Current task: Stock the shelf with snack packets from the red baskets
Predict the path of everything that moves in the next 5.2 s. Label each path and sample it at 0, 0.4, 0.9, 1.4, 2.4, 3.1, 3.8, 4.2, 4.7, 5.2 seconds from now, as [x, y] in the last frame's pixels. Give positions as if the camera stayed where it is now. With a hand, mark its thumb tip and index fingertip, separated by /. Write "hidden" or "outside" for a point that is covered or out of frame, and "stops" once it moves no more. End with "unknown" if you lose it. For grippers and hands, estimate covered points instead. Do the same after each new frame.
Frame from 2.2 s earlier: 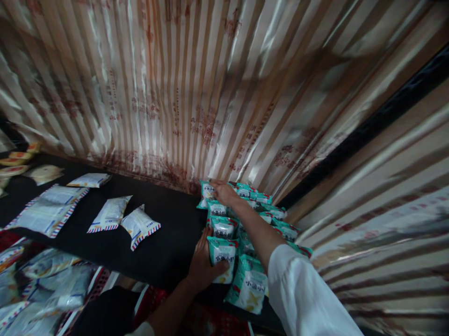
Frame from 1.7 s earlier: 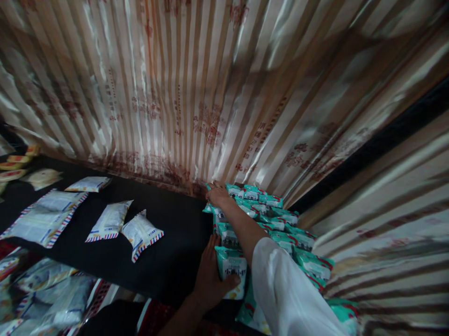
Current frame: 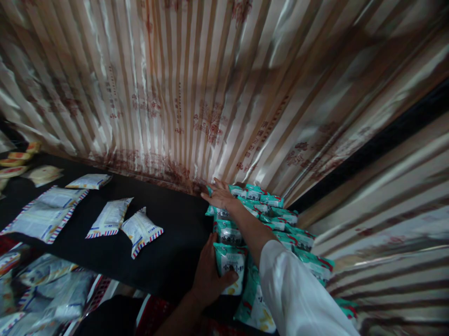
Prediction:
left hand: [234, 275]/[216, 236] [234, 274]/[215, 236] [236, 278]/[216, 236] [233, 279]/[213, 236] [210, 278]/[204, 250] outside/[258, 325] outside [308, 295]/[317, 281] [301, 288]/[300, 275] [307, 296]/[306, 279]
right hand: [201, 194]/[207, 197] [201, 197]/[206, 199] [201, 194]/[206, 200] [200, 195]/[204, 197] outside outside outside outside/[295, 331] outside/[300, 330] outside

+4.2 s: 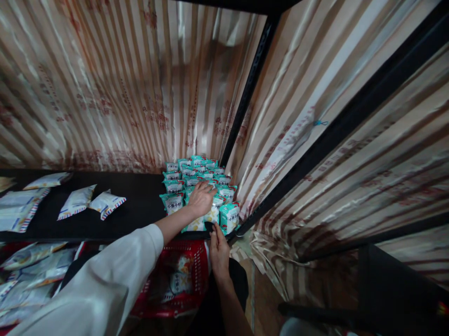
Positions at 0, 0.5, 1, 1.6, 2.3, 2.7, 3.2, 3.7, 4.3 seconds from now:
left hand: [212, 199]/[218, 192] [213, 199]/[214, 194] [212, 200]/[213, 193] [184, 247]/[192, 237] [181, 248]/[192, 237] [183, 248]/[190, 237] [173, 253]/[181, 243] [159, 252]/[169, 243] [163, 235]/[169, 223]
right hand: [214, 234]/[214, 223] [216, 232]/[216, 222] [214, 237]/[214, 225] [219, 235]/[223, 222] [213, 241]/[215, 229] [199, 240]/[200, 227] [196, 241]/[201, 229] [200, 239]/[209, 230] [188, 224]/[208, 215]

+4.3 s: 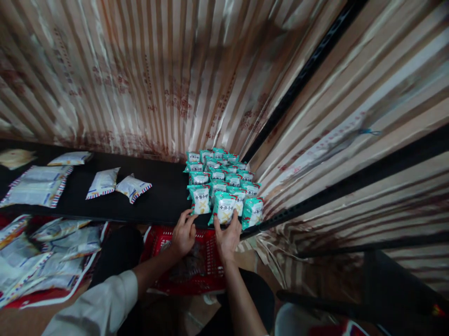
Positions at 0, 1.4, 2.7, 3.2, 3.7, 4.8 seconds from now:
left hand: [192, 225]/[198, 214] [201, 209]/[192, 193] [213, 226]/[222, 221] [213, 225]/[223, 220] stops
right hand: [217, 217]/[235, 210] [215, 215]/[233, 210] [234, 210]/[244, 201] [234, 210]/[245, 201] [240, 214]/[242, 200] [247, 218]/[246, 204]

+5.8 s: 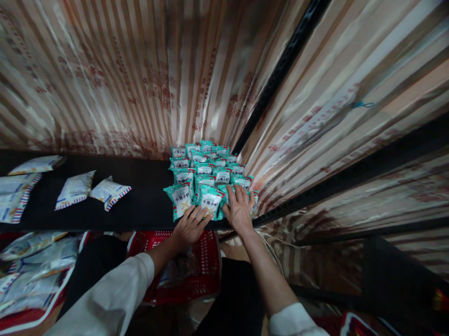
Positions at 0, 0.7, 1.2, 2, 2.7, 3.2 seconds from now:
left hand: [203, 226]/[212, 217] [204, 225]/[215, 219] [203, 228]/[214, 222] [204, 229]/[215, 222] [185, 244]/[193, 232] [174, 208]/[166, 193]
right hand: [225, 203]/[228, 187] [222, 204]/[228, 188] [227, 218]/[229, 202] [222, 231]/[221, 215] [213, 240]/[211, 224] [190, 241]/[189, 226]

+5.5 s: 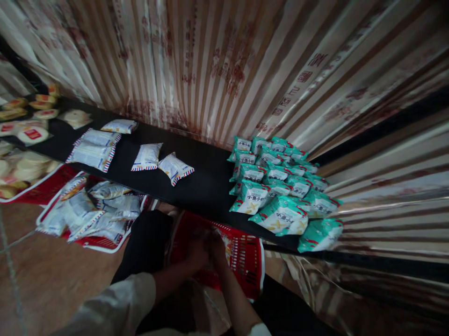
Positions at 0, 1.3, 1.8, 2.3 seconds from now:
white and orange snack packet: hidden [219, 160] [223, 140] [224, 139]
left hand: [207, 245]/[211, 237] [219, 167]/[212, 165] [221, 148]/[216, 147] [223, 147]/[216, 147]
right hand: [212, 234]/[207, 235] [228, 166]/[223, 152] [218, 159]/[221, 148] [220, 154]/[224, 147]

